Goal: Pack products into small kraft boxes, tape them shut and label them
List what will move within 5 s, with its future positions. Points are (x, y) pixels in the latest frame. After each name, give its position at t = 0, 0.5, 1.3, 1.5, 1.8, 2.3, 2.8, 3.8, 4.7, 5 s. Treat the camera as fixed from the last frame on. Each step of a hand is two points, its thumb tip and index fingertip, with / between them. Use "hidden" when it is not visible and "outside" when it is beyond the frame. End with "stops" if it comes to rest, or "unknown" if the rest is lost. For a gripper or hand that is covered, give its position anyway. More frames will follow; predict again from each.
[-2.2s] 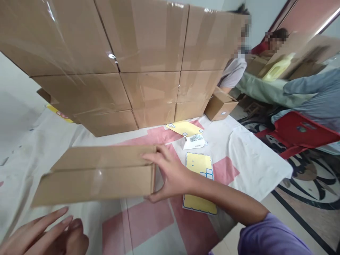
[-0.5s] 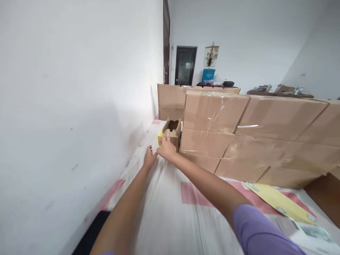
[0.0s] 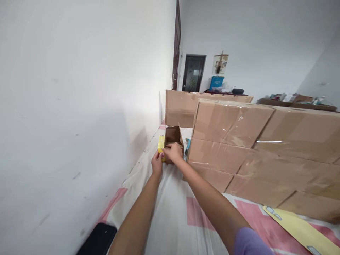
small kraft box: (174, 143) (176, 226) hidden hidden hidden hidden hidden hidden hidden hidden
yellow snack carton: (161, 147) (141, 231) hidden hidden hidden hidden hidden outside outside outside
left hand: (163, 151)/(162, 149) (140, 254)/(135, 245) unknown
right hand: (163, 149)/(167, 146) outside unknown

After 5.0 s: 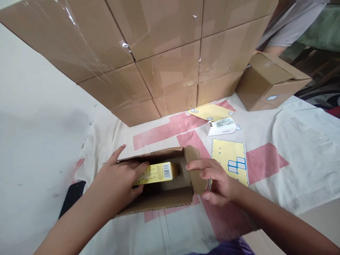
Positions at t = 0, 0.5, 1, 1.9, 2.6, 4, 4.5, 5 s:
small kraft box: (158, 181) (148, 178) (148, 172) (147, 176) (151, 175) (151, 172) (153, 170) (149, 175)
yellow snack carton: (150, 174) (138, 168) stops
left hand: (140, 181)/(148, 166) (78, 224)/(111, 186) (108, 211)/(128, 181) (118, 182)/(101, 165) (121, 185)/(126, 177) (114, 191)/(127, 180) (113, 189)/(128, 179) (172, 183)/(165, 163)
right hand: (203, 197)/(197, 179) (197, 197)/(187, 169) (186, 184)/(179, 161) (182, 183)/(184, 159) (182, 184)/(178, 150) (182, 183)/(175, 151) (182, 181)/(175, 150) (189, 170)/(180, 149)

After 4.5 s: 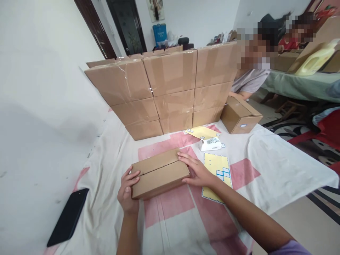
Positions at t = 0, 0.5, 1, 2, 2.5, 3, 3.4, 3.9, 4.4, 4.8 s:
small kraft box: (159, 174) (159, 175) (151, 175) (151, 175) (151, 175) (151, 175) (151, 175) (151, 175) (151, 175) (148, 181)
strip of clear tape: hidden hidden hidden hidden hidden (198, 142) (198, 144) (206, 145) (153, 191) (146, 168)
left hand: (128, 187)/(139, 180) (174, 183)/(170, 167) (221, 157)/(217, 150) (209, 140)/(205, 139) (207, 137)/(204, 137) (196, 141)/(193, 141) (198, 146)/(195, 147) (196, 159)/(196, 165) (139, 191)/(115, 178) (142, 169)/(140, 154)
right hand: (182, 183)/(177, 158) (187, 173)/(181, 157) (215, 146)/(212, 136) (218, 137)/(214, 136) (219, 136)/(216, 135) (219, 136)/(216, 135) (219, 137)/(216, 135) (223, 142)/(218, 139) (175, 195)/(178, 204) (150, 185)/(159, 183)

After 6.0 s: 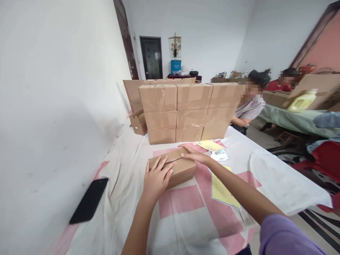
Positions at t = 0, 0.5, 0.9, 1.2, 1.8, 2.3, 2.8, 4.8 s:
small kraft box: (173, 167) (182, 176) (266, 148) (249, 138) (241, 128) stops
left hand: (170, 170)/(175, 163) (181, 176)/(185, 162) (175, 185)/(181, 174) (179, 189)/(184, 181) (147, 178)/(146, 182) (135, 164)/(138, 170) (132, 125)/(130, 123) unknown
right hand: (180, 155)/(179, 150) (201, 197)/(198, 165) (270, 161)/(296, 150) (248, 143)/(265, 137) (195, 135)/(199, 126) (144, 142)/(144, 135) (136, 126)/(144, 121) (202, 191)/(204, 181)

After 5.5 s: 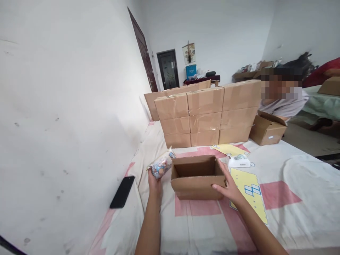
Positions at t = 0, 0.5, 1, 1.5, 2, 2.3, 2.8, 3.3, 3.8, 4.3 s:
small kraft box: (198, 178) (198, 179) (198, 179) (198, 178) (197, 185) (198, 189) (197, 188) (196, 185) (196, 187) (193, 189)
colorful snack bag: (161, 164) (175, 155) (198, 182) (198, 182) (198, 182) (198, 182) (198, 182) (198, 182) hidden hidden
left hand: (151, 165)/(155, 163) (154, 150)/(160, 149) (186, 168)/(194, 163) (180, 181)/(180, 179) (180, 198)/(183, 193) (182, 201)/(186, 193) (176, 192)/(167, 175) (173, 185)/(167, 172) (188, 187)/(194, 175) (205, 196)/(201, 177)
right hand: (211, 182)/(216, 160) (212, 184)/(216, 162) (212, 187)/(215, 162) (213, 187)/(215, 163) (218, 192)/(214, 165) (220, 191)/(213, 166) (221, 191)/(212, 179) (218, 186)/(215, 168) (217, 184)/(213, 177) (217, 186)/(212, 177)

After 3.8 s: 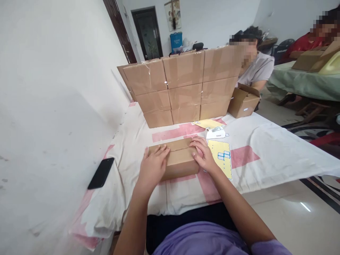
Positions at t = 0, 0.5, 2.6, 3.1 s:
small kraft box: (174, 159) (171, 162) (156, 149) (156, 149)
left hand: (164, 159)/(171, 148) (182, 165)/(179, 149) unknown
right hand: (192, 153)/(189, 147) (192, 155)/(188, 147) (220, 125)/(213, 125) (219, 125)/(213, 124)

